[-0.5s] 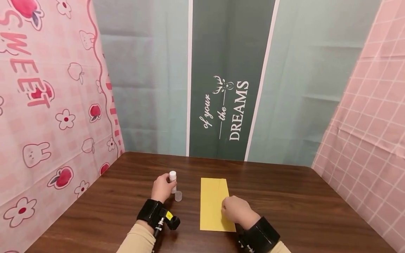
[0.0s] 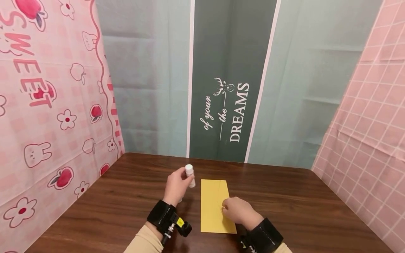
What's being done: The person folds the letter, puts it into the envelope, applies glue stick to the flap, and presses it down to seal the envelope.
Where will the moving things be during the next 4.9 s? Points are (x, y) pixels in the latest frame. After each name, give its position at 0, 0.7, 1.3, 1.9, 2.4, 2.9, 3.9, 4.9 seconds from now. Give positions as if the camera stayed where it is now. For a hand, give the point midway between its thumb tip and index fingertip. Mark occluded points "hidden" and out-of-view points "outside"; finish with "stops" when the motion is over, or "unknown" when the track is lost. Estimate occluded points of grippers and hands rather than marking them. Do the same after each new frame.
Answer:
white glue stick: (190, 176) (211, 184) (210, 183) (210, 183) (211, 185) stops
left hand: (196, 175) (218, 184) (215, 182) (216, 183) (217, 184) stops
right hand: (228, 213) (218, 196) (216, 193) (216, 194) (217, 195) (216, 197) (216, 198) (215, 200)

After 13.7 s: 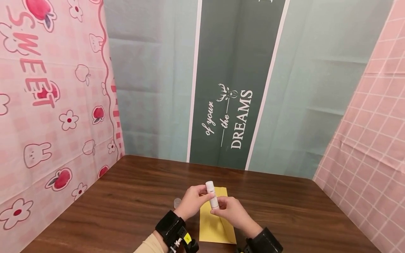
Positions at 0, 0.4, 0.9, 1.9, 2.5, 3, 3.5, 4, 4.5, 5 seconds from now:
left hand: (218, 195) (216, 193) (217, 194) (218, 194) (217, 193) (217, 192) (218, 192) (217, 192) (217, 192) (202, 188)

